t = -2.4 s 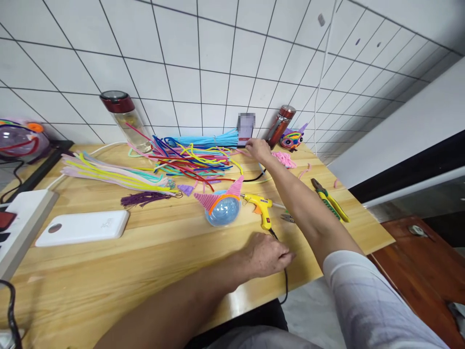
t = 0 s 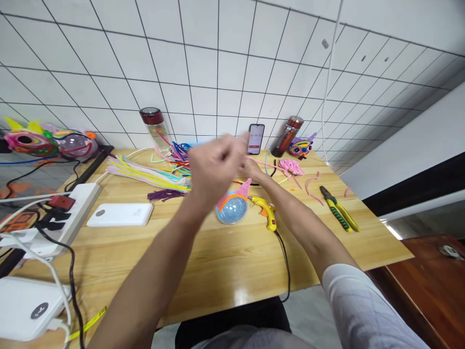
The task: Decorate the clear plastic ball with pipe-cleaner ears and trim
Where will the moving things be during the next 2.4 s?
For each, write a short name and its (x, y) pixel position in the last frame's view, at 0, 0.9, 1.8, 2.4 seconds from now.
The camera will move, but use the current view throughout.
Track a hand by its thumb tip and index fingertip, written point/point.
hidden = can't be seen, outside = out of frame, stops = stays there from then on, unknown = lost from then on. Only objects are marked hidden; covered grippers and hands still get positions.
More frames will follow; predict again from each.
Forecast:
dark blue pipe cleaner: hidden (246, 164) (338, 185) (287, 228)
left hand: (241, 140)/(239, 161) (213, 170)/(213, 173) (322, 191)/(330, 177) (305, 207)/(285, 209)
right hand: (231, 167)/(233, 160) (268, 164)/(268, 165) (406, 188)/(399, 193) (280, 193)/(278, 194)

